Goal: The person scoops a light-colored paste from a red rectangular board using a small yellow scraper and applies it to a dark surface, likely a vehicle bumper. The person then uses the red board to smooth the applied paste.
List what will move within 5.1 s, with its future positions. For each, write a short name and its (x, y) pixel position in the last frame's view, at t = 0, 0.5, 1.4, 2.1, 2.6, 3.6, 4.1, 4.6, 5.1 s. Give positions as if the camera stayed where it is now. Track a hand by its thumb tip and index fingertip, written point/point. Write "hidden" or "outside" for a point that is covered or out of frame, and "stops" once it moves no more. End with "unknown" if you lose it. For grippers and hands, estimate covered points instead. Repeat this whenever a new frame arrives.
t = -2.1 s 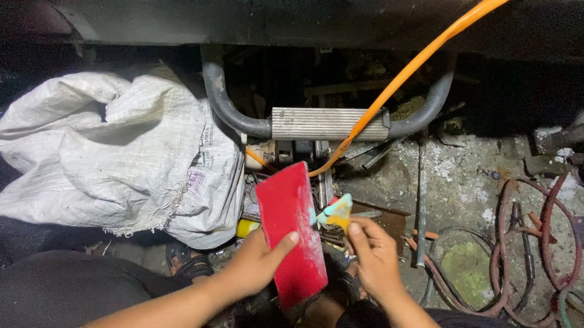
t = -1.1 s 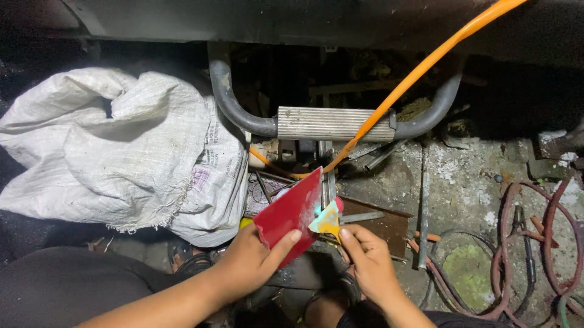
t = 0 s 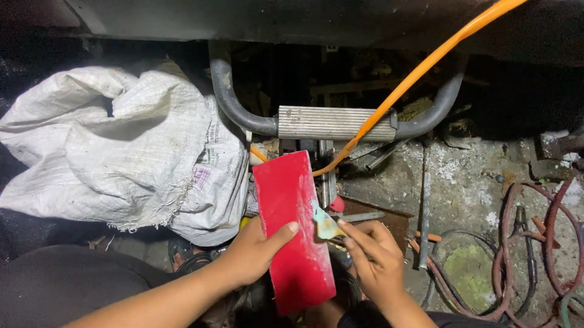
red rectangular board: (294, 232) (293, 226) (297, 229) (298, 234) (283, 210) (301, 229) (301, 228) (297, 234) (288, 221)
small yellow scraper: (335, 230) (347, 214) (329, 227) (334, 230) (352, 220) (329, 227) (332, 225) (336, 229) (358, 207)
left hand: (294, 225)/(301, 224) (290, 221)/(299, 214) (306, 245)/(306, 258) (295, 227)/(304, 224) (292, 226)/(298, 226) (307, 247)/(310, 228) (307, 244)/(303, 247) (294, 227)/(305, 224) (285, 222)/(297, 219)
right hand: (349, 241)/(344, 222) (358, 229)/(357, 209) (338, 234)/(330, 247) (350, 241)/(345, 222) (367, 229)/(359, 222) (340, 235)/(329, 240) (343, 231)/(330, 236) (353, 240)/(349, 222) (371, 226)/(365, 211)

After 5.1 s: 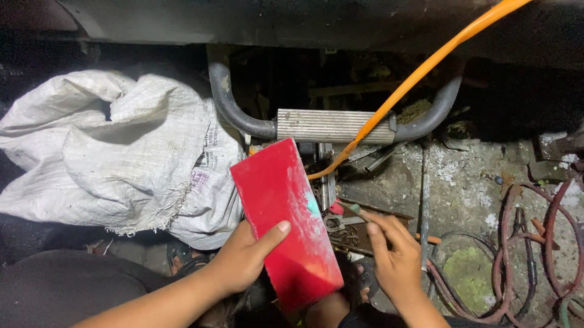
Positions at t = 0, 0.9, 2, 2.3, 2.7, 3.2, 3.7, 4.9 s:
red rectangular board: (287, 225) (303, 227) (296, 239) (284, 212) (297, 228) (311, 228) (292, 229) (283, 214)
small yellow scraper: (358, 210) (329, 230) (336, 224) (357, 209) (334, 226) (338, 224) (340, 229) (335, 227)
left hand: (284, 225)/(296, 222) (304, 248)/(306, 230) (288, 227)/(301, 226) (287, 223)/(295, 231) (299, 248)/(297, 251) (302, 249)/(318, 216) (296, 233)/(301, 232) (288, 226)/(288, 234)
right hand: (370, 229)/(364, 214) (343, 239)/(332, 237) (353, 236)/(347, 219) (373, 223)/(361, 221) (347, 234)/(336, 235) (351, 232)/(337, 234) (353, 242)/(351, 223) (353, 237)/(342, 236)

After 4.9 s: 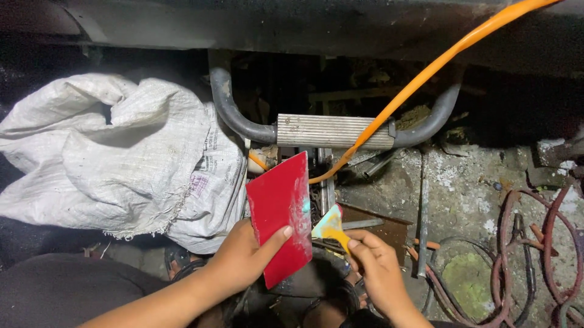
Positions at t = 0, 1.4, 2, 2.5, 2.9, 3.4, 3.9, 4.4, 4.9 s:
red rectangular board: (282, 219) (297, 231) (294, 241) (295, 241) (298, 243) (281, 224) (292, 226) (307, 235) (290, 233)
small yellow scraper: (333, 231) (329, 230) (336, 225) (332, 225) (334, 220) (347, 210) (331, 227) (333, 231) (349, 224)
left hand: (286, 230)/(287, 239) (296, 248)/(296, 241) (295, 234)/(300, 229) (297, 239)/(303, 234) (299, 240)/(305, 234) (287, 231)/(288, 238) (296, 242)/(295, 239) (300, 252)/(314, 222) (295, 237)/(300, 239)
right hand: (351, 241)/(340, 241) (340, 242)/(333, 232) (352, 242)/(349, 223) (344, 244)/(342, 224) (347, 240)/(344, 220) (363, 225)/(355, 216) (344, 237)/(337, 227) (346, 239)/(335, 233) (364, 239)/(356, 228)

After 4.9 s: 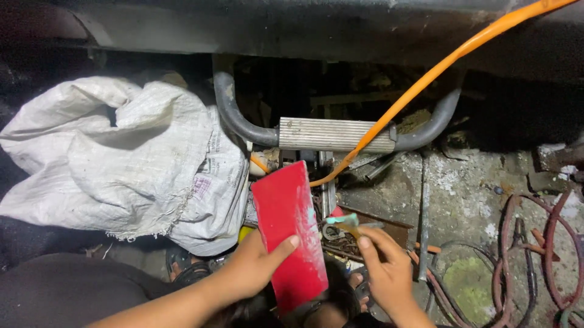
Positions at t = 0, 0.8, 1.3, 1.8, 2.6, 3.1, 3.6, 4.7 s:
red rectangular board: (290, 235) (300, 249) (270, 196) (285, 216) (299, 236) (310, 238) (287, 231) (282, 218)
small yellow scraper: (349, 226) (337, 234) (352, 217) (335, 225) (333, 231) (335, 233) (349, 228) (366, 216)
left hand: (295, 239)/(300, 240) (297, 245)/(309, 227) (269, 200)/(278, 193) (292, 232)/(293, 231) (303, 253)/(305, 237) (304, 258)/(318, 227) (292, 236)/(295, 235) (291, 228)/(296, 220)
right hand: (363, 241)/(356, 230) (349, 247)/(345, 227) (361, 233)/(352, 219) (345, 238)/(341, 227) (339, 242)/(335, 229) (341, 242)/(334, 235) (359, 240)/(350, 228) (380, 229)/(375, 215)

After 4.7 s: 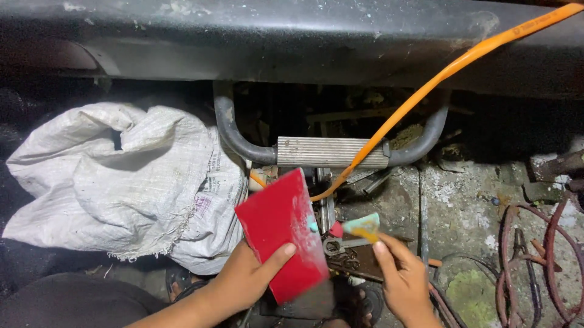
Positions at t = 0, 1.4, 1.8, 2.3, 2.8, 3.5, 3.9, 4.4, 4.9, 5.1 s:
red rectangular board: (282, 235) (303, 255) (294, 253) (295, 263) (280, 230) (302, 256) (293, 255) (289, 248) (294, 247) (303, 248)
small yellow scraper: (365, 231) (326, 251) (343, 241) (330, 246) (343, 240) (333, 248) (344, 250) (353, 240) (330, 245) (331, 247)
left hand: (291, 245)/(296, 237) (305, 273)/(313, 244) (299, 259)/(298, 268) (291, 250)/(305, 239) (287, 244)/(287, 252) (309, 273)/(311, 251) (292, 250)/(300, 247) (285, 242)/(296, 234) (300, 261)/(296, 264) (305, 266)/(305, 259)
right hand: (379, 245)/(374, 231) (336, 261)/(331, 254) (354, 252)/(348, 243) (347, 261)/(341, 241) (360, 252)/(353, 240) (344, 258)/(338, 247) (357, 262)/(355, 243) (365, 253)/(363, 234) (342, 256)/(334, 249) (342, 257)/(335, 250)

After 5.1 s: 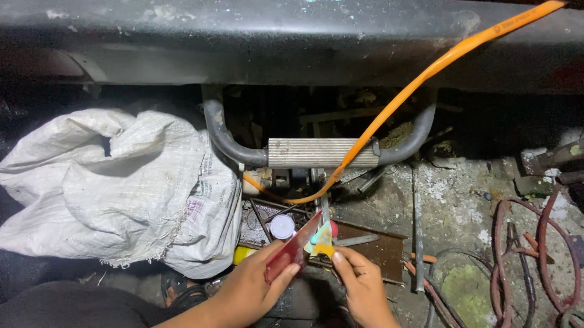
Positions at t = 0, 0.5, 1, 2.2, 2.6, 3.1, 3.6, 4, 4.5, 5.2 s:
red rectangular board: (295, 249) (283, 252) (277, 240) (286, 256) (270, 231) (294, 253) (284, 253) (279, 246) (290, 248) (288, 256)
small yellow scraper: (324, 246) (330, 245) (342, 237) (325, 249) (341, 237) (326, 251) (333, 245) (335, 238) (325, 250) (322, 248)
left hand: (297, 267)/(297, 260) (282, 247)/(289, 246) (273, 238)/(283, 234) (282, 248)/(293, 239) (279, 245)/(281, 234) (296, 270)/(287, 275) (285, 250)/(291, 251) (274, 239)/(282, 231) (293, 265)/(299, 253) (286, 248)/(296, 240)
right hand: (335, 256)/(328, 249) (345, 259)/(342, 238) (356, 252)/(351, 233) (341, 263)/(335, 245) (358, 249)/(349, 241) (336, 260)/(327, 255) (347, 261)/(347, 241) (351, 255)/(348, 234) (338, 258)/(329, 255) (337, 262)/(335, 244)

